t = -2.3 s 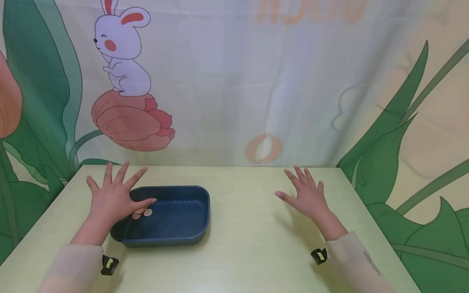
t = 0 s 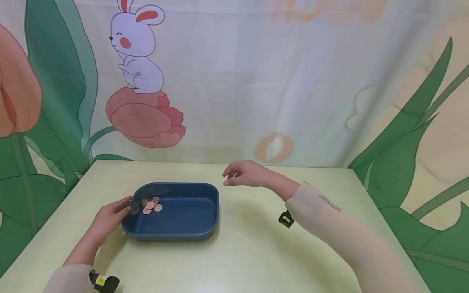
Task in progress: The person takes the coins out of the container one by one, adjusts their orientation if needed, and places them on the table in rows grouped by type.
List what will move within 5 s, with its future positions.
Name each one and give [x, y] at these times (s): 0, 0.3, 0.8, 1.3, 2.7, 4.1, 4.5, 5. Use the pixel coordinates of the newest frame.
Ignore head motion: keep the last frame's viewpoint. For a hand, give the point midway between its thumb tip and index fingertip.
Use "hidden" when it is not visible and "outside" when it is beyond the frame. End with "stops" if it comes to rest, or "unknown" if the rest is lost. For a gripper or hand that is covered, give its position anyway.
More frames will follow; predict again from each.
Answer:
copper coin: [150, 206] [150, 206] [150, 206] [150, 206] [153, 208] [154, 204] [170, 205] [203, 200]
right hand: [226, 178] [213, 175] [186, 173] [163, 187] [160, 204] [162, 196] [177, 198] [207, 194]

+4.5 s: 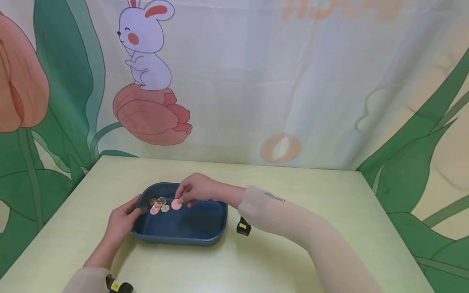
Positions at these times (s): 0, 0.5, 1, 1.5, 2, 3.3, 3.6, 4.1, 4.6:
copper coin: [176, 204] [208, 200] [236, 206] [248, 215] stops
right hand: [182, 197] [213, 194] [238, 199] [249, 208] [248, 208] [232, 184] [216, 182] [191, 184] [174, 194]

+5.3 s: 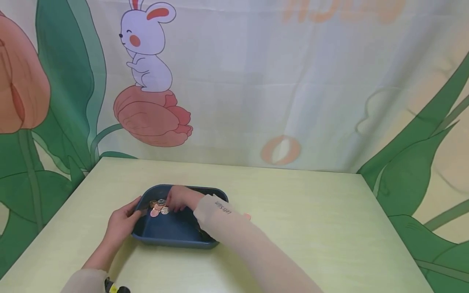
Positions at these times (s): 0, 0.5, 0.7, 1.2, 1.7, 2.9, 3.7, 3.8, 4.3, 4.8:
pale gold coin: [165, 210] [165, 211] [165, 212] [165, 213] [164, 194] [245, 229] [248, 236] stops
right hand: [173, 204] [172, 208] [172, 208] [171, 208] [170, 189] [247, 221] [249, 229] [248, 229] [249, 229] [249, 223]

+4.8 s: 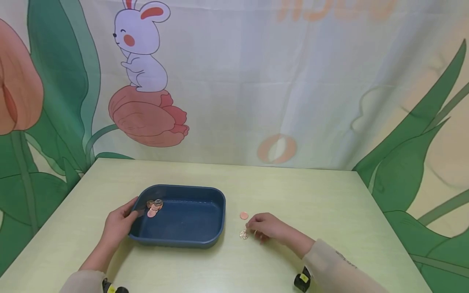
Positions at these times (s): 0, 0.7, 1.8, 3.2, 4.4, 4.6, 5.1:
silver coin: [158, 203] [158, 203] [158, 203] [158, 204] [165, 191] [172, 194] [207, 210]
right hand: [246, 221] [229, 191] [171, 194] [164, 200] [170, 186] [178, 188] [211, 204]

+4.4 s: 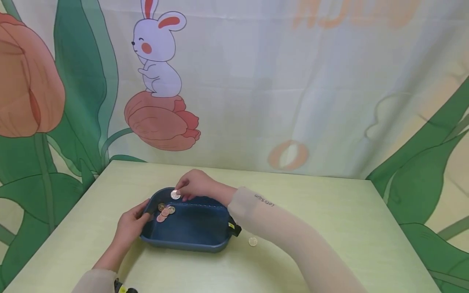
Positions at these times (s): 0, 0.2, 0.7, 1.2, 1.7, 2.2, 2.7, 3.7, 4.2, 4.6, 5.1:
silver coin: [176, 195] [183, 197] [218, 214] [253, 227] [272, 241] stops
right hand: [181, 189] [189, 191] [221, 208] [254, 221] [271, 233] [273, 236] [273, 235] [267, 223] [240, 198] [214, 189] [187, 194]

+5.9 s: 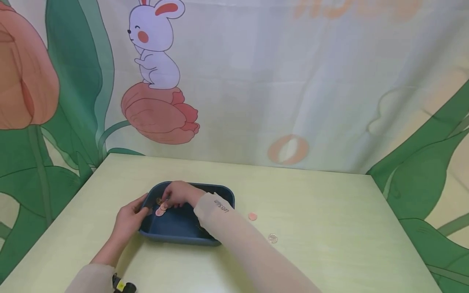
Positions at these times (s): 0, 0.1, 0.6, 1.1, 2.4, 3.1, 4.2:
copper coin: [163, 207] [163, 207] [163, 208] [160, 210] [199, 201] [259, 207] [271, 218]
right hand: [170, 200] [169, 201] [171, 204] [170, 203] [205, 194] [258, 200] [268, 210]

